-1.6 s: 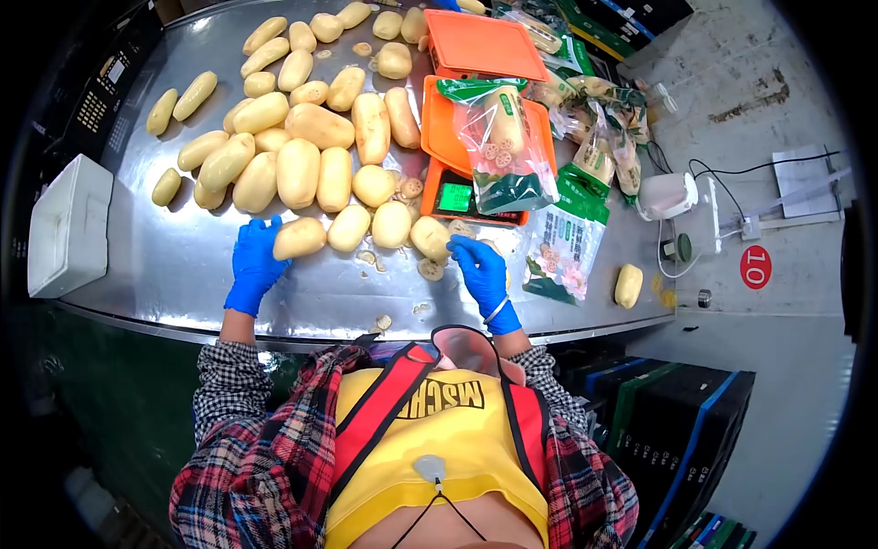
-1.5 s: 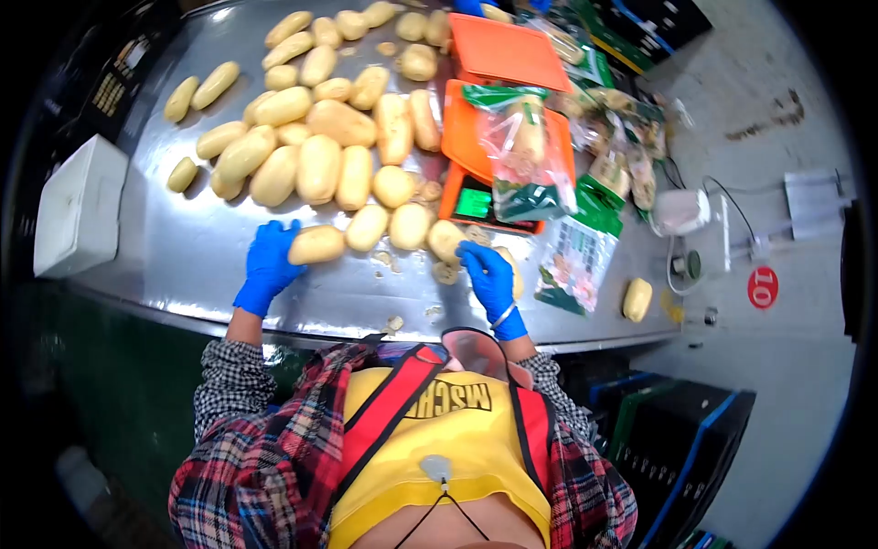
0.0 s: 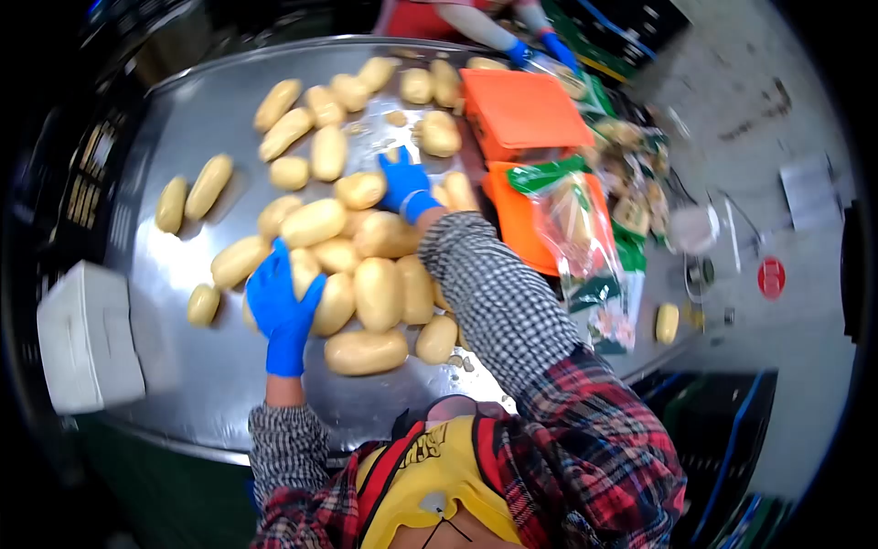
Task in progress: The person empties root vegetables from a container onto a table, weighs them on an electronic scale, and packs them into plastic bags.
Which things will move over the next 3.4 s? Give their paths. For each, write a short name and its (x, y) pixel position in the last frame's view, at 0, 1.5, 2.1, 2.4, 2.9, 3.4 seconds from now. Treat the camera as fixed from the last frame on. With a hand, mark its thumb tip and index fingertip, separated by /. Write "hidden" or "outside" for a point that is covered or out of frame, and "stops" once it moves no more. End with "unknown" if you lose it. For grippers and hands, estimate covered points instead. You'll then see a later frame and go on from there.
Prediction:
pale yellow lotus root: hidden (535, 371) (593, 325) (600, 303) (601, 299) (597, 307)
green and clear plastic bag with lotus root: (573, 231) (573, 231) (572, 231) (562, 219) (549, 219) (563, 221)
left hand: (321, 277)/(279, 241) (525, 374)/(515, 365) (574, 290)/(554, 299) (558, 282)/(552, 289) (549, 286)/(544, 294) (558, 286)/(552, 291)
right hand: (375, 191)/(380, 152) (560, 387)/(547, 359) (611, 349)/(603, 326) (612, 317)/(609, 290) (591, 311)/(609, 280) (610, 321)/(603, 291)

